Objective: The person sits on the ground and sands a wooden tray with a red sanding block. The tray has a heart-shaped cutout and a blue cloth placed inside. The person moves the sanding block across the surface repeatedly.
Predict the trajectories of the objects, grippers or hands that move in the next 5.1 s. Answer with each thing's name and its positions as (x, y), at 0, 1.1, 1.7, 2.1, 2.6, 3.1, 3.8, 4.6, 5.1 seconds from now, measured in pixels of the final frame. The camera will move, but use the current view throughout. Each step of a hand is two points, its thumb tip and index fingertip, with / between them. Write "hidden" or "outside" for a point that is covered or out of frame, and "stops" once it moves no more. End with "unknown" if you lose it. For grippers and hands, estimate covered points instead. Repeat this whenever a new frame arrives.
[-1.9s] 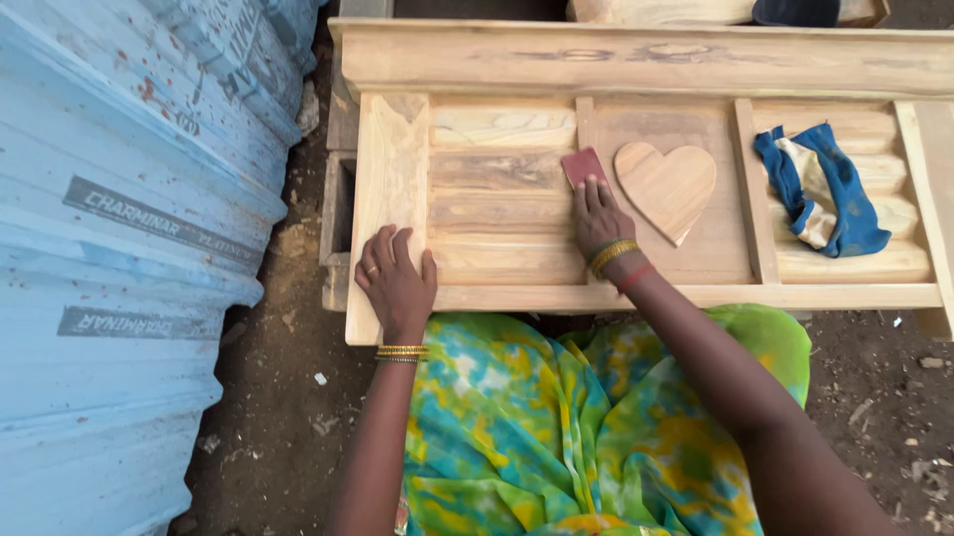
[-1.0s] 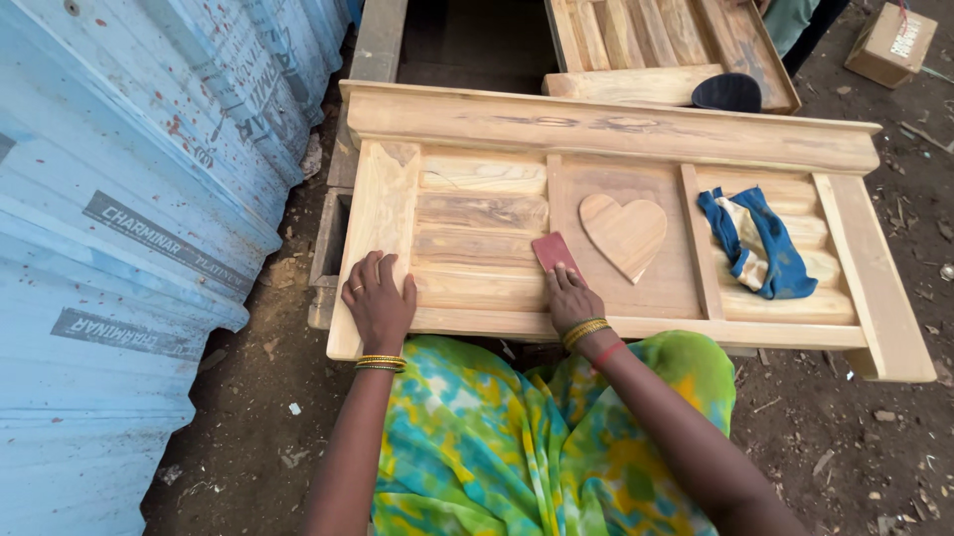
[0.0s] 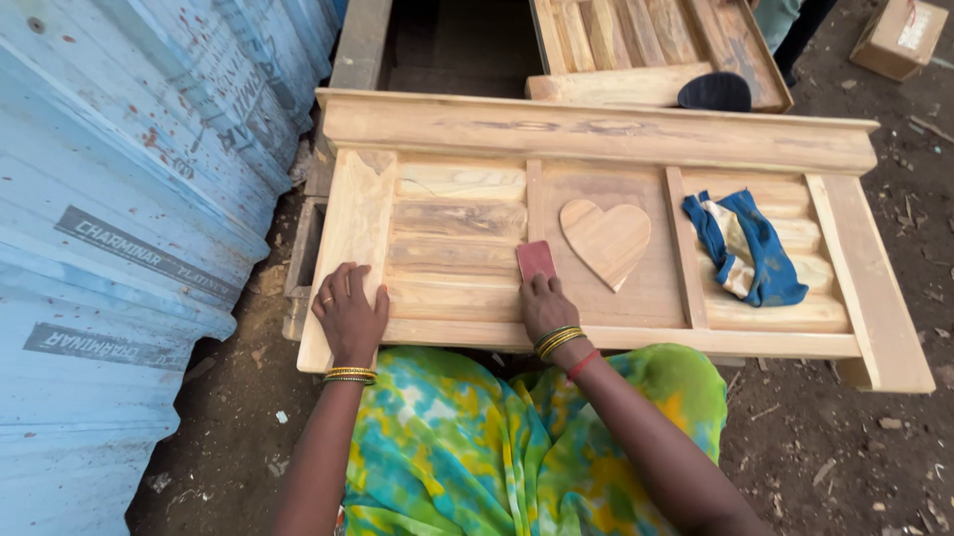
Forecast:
red sanding block: (537, 265) (542, 253) (537, 236) (532, 261) (531, 262) (519, 259) (447, 283) (418, 278) (427, 275)
left hand: (383, 289)/(365, 268) (384, 287)/(367, 268) (383, 290)/(366, 270) (384, 288)/(365, 268) (383, 286)/(365, 266) (384, 287)/(367, 268) (383, 289)/(365, 269) (373, 287)/(360, 273) (362, 298)/(339, 286)
right hand: (534, 302)/(528, 281) (537, 291)/(536, 263) (533, 286)/(534, 253) (531, 302)/(525, 275) (518, 311)/(526, 277) (527, 298)/(525, 273) (463, 307)/(435, 288) (447, 287)/(430, 278) (447, 276)/(442, 274)

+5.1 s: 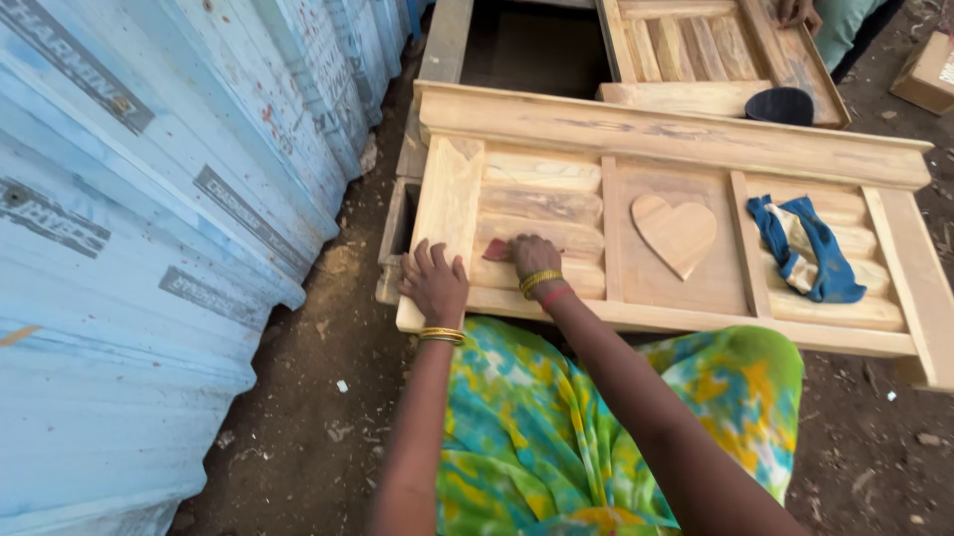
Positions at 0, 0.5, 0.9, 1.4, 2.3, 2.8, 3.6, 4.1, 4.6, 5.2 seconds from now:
red sanding block: (502, 250) (516, 236) (564, 248) (559, 246) (533, 273) (560, 277) (516, 270) (551, 278) (555, 281) (567, 276)
right hand: (522, 251)/(515, 250) (536, 241)/(528, 239) (582, 255)/(574, 252) (577, 258)/(563, 248) (550, 283)/(543, 274) (581, 287)/(569, 278) (531, 278)/(524, 274) (580, 291)/(566, 284) (586, 293)/(569, 279) (591, 293)/(582, 285)

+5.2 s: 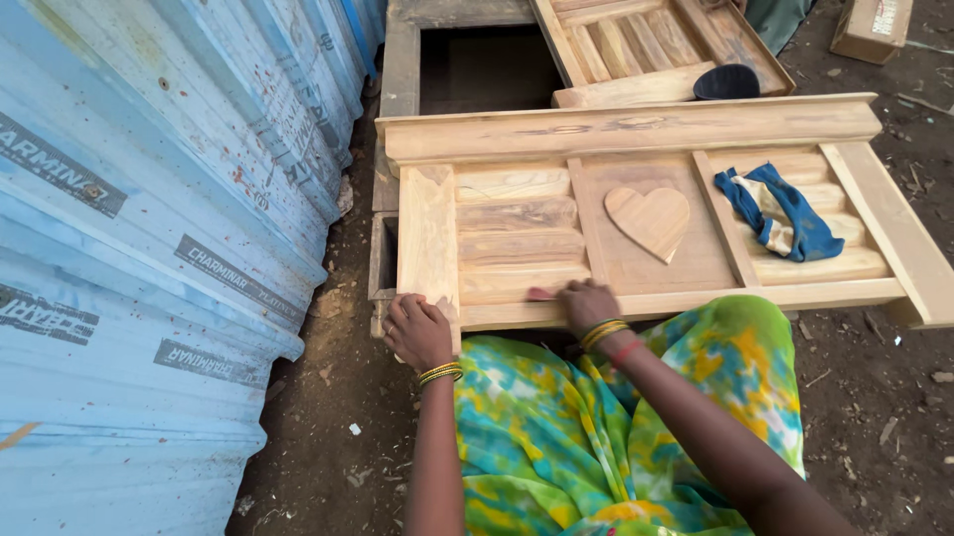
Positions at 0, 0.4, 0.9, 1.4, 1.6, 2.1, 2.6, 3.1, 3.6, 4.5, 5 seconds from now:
red sanding block: (543, 295) (472, 299) (476, 302) (531, 298) (465, 301) (524, 302) (560, 298) (514, 296) (476, 299) (571, 295) (613, 272)
left hand: (423, 304)/(418, 301) (421, 304)/(414, 300) (422, 305)/(418, 302) (418, 306)/(413, 303) (415, 304)/(412, 301) (423, 305)/(417, 302) (420, 303)/(416, 299) (422, 302)/(416, 297) (419, 304)/(413, 300) (417, 306)/(411, 301) (460, 311)/(451, 306)
right hand: (568, 307)/(559, 301) (501, 312)/(489, 302) (504, 315)/(488, 303) (552, 309)/(535, 298) (490, 315)/(475, 305) (540, 300)/(530, 295) (580, 294)/(564, 274) (531, 306)/(515, 295) (489, 303)/(475, 299) (582, 299)/(571, 295) (617, 260)/(616, 247)

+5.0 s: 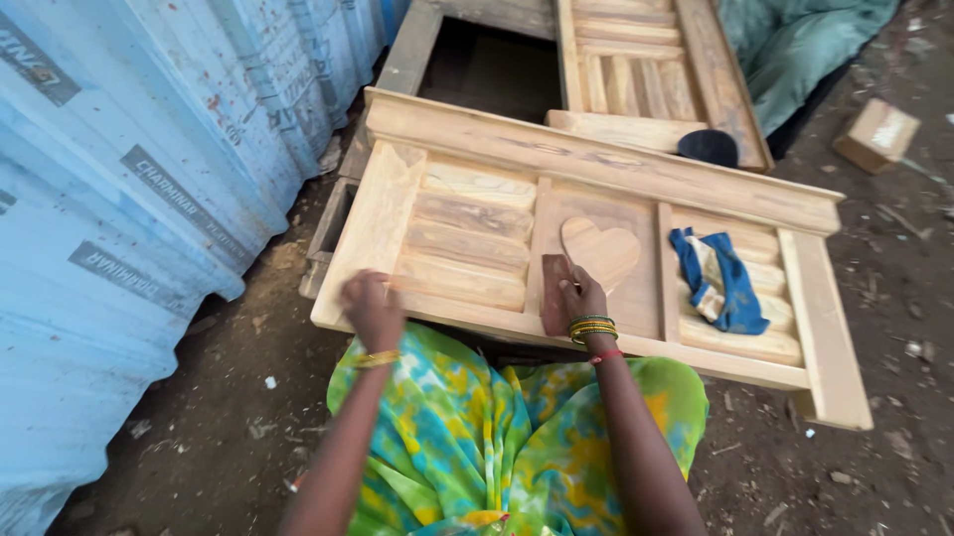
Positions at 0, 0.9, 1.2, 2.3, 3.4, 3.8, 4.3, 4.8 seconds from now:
red sanding block: (556, 292) (370, 282) (381, 292) (365, 241) (399, 216) (399, 167) (377, 160) (401, 161)
left hand: (392, 289)/(384, 281) (360, 314)/(357, 281) (402, 326)/(388, 295) (402, 255)/(372, 230) (424, 238)/(409, 211) (403, 178)/(402, 163) (399, 164)/(362, 156) (416, 154)/(376, 140)
right hand: (561, 281)/(566, 268) (562, 276)/(560, 266) (556, 289)/(553, 279) (561, 292)/(558, 282) (557, 314)/(552, 301) (566, 304)/(561, 291) stops

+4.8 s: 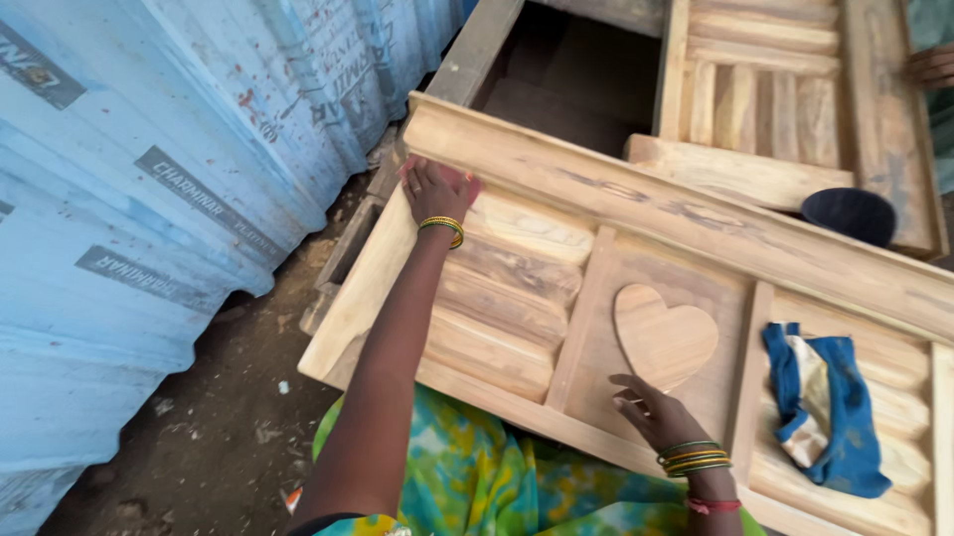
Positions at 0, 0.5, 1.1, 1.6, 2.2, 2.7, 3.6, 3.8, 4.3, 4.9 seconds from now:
red sanding block: (447, 180) (441, 200) (459, 190) (432, 175) (443, 215) (387, 304) (405, 255) (381, 291) (455, 216) (529, 254)
left hand: (465, 175)/(422, 153) (460, 196)/(429, 165) (482, 191)/(446, 169) (439, 166)/(403, 150) (453, 216)/(433, 178) (376, 355)/(380, 318) (415, 279)/(416, 237) (381, 316)/(389, 271) (471, 248)/(461, 211) (546, 273)/(549, 249)

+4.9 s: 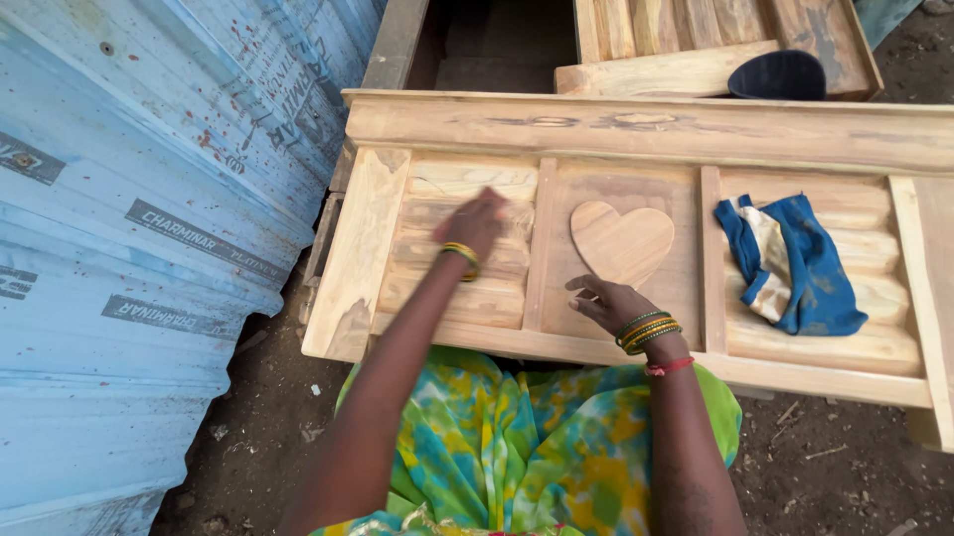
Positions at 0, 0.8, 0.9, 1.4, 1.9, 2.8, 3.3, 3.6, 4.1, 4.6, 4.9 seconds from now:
red sanding block: (480, 208) (474, 204) (410, 207) (437, 206) (446, 223) (487, 236) (450, 238) (453, 234) (460, 233) (485, 237) (468, 236)
left hand: (499, 221)/(497, 199) (485, 217)/(484, 194) (439, 209)/(445, 193) (454, 207)/(456, 194) (483, 222)/(484, 201) (486, 252)/(481, 234) (463, 255)/(458, 240) (473, 254)/(469, 239) (479, 252)/(474, 238) (483, 256)/(483, 244) (468, 252)/(461, 247)
right hand: (572, 303)/(571, 288) (576, 304)/(575, 288) (579, 306)/(576, 289) (585, 307)/(582, 292) (580, 308)/(576, 291) (575, 302)/(575, 285) (574, 303)/(575, 289) (581, 312)/(580, 296) (580, 312)/(580, 296) (593, 316)/(593, 299) (615, 326)/(615, 306)

